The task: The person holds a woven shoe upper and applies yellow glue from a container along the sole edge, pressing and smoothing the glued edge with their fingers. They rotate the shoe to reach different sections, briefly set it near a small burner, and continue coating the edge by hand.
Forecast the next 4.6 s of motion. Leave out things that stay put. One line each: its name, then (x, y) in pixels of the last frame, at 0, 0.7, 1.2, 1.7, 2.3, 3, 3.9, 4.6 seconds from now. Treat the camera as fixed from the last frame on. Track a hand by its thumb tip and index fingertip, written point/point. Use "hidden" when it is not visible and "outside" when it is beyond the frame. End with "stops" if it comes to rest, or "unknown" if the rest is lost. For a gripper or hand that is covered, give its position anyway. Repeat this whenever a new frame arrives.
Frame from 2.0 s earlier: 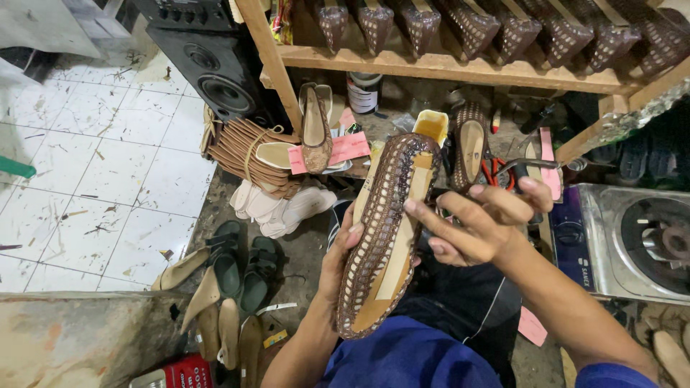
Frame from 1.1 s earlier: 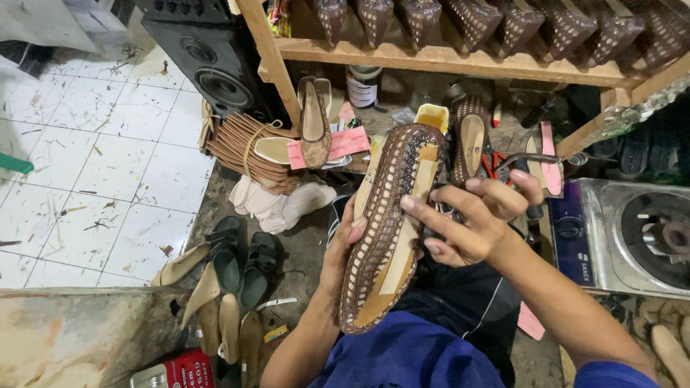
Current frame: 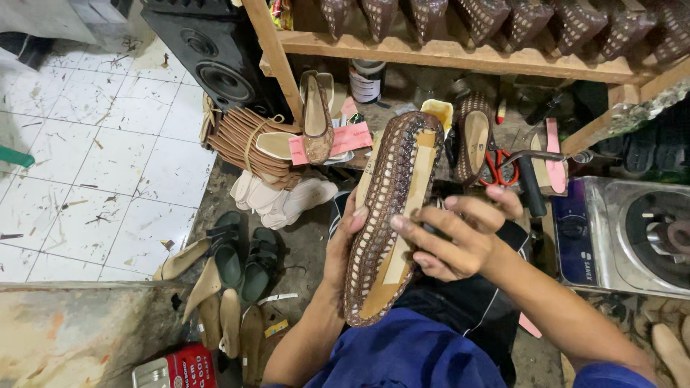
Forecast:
brown woven shoe on a last: (390, 218) (388, 214) (366, 222) (379, 221) (424, 193) (435, 191) (422, 189) (418, 195)
left hand: (360, 211)/(377, 180) (358, 207)/(375, 176) (338, 224)/(332, 193) (347, 218)/(368, 184) (396, 185)/(407, 155) (407, 191)/(414, 158) (397, 197)/(399, 163) (393, 196)/(398, 168)
right hand: (418, 259)/(399, 227) (402, 262)/(388, 229) (445, 148)/(434, 126) (445, 155)/(436, 148) (476, 222)/(452, 172) (478, 236)/(444, 184) (451, 234)/(431, 202) (437, 250)/(417, 219)

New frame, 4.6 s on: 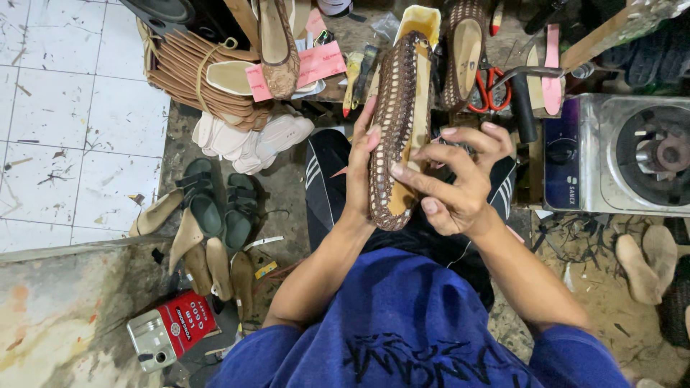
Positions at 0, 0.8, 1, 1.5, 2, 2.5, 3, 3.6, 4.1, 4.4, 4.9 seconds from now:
brown woven shoe on a last: (400, 129) (397, 136) (397, 137) (397, 139) (396, 142) (391, 138) (386, 140) (367, 167) (370, 160) (374, 149) (379, 149)
left hand: (372, 133)/(377, 99) (370, 134)/(379, 100) (368, 136)/(380, 102) (368, 137)/(377, 103) (368, 138)/(378, 105) (369, 142)/(370, 102) (364, 144)/(364, 114) (337, 169)/(347, 136) (345, 157)/(353, 126) (352, 150)/(355, 121) (357, 146)/(363, 115)
right hand: (421, 194)/(398, 159) (408, 198)/(394, 165) (411, 199)/(398, 167) (408, 204)/(391, 171) (405, 209)/(389, 177) (414, 190)/(393, 165) (440, 131)/(416, 117) (433, 77)/(415, 69) (434, 93)/(423, 94) (407, 191)/(380, 160) (404, 193)/(384, 163)

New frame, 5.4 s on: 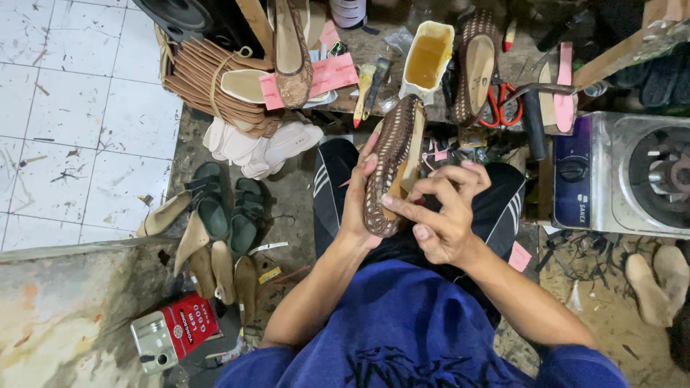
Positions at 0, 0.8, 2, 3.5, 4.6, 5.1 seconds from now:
brown woven shoe on a last: (394, 165) (396, 164) (397, 168) (399, 168) (397, 158) (403, 135)
left hand: (371, 157)/(384, 128) (374, 156)/(387, 129) (375, 156)/(390, 134) (376, 154)/(397, 132) (372, 158)/(384, 123) (403, 174)/(375, 131)
right hand: (413, 222)/(390, 190) (409, 228)/(386, 200) (405, 218)/(387, 194) (403, 232)/(388, 211) (439, 167)/(420, 146) (511, 107)/(473, 87)

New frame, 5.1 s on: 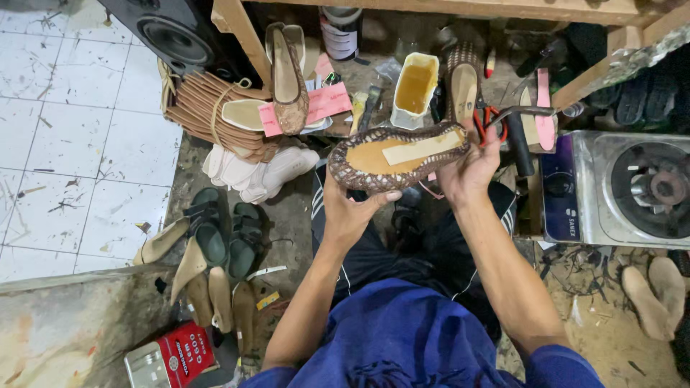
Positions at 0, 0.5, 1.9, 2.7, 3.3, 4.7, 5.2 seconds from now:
brown woven shoe on a last: (397, 156) (371, 167) (384, 166) (390, 178) (391, 193) (392, 213) (388, 214)
left hand: (399, 193)/(370, 153) (395, 202)/(341, 163) (402, 204)/(369, 168) (403, 208)/(375, 157) (410, 222)/(382, 157) (386, 208)/(369, 150) (379, 205)/(371, 150)
right hand: (497, 127)/(460, 110) (431, 105)/(412, 83) (422, 194)/(391, 172) (421, 199)/(391, 177) (419, 193)/(394, 168) (406, 185)/(395, 151) (405, 187)/(389, 158)

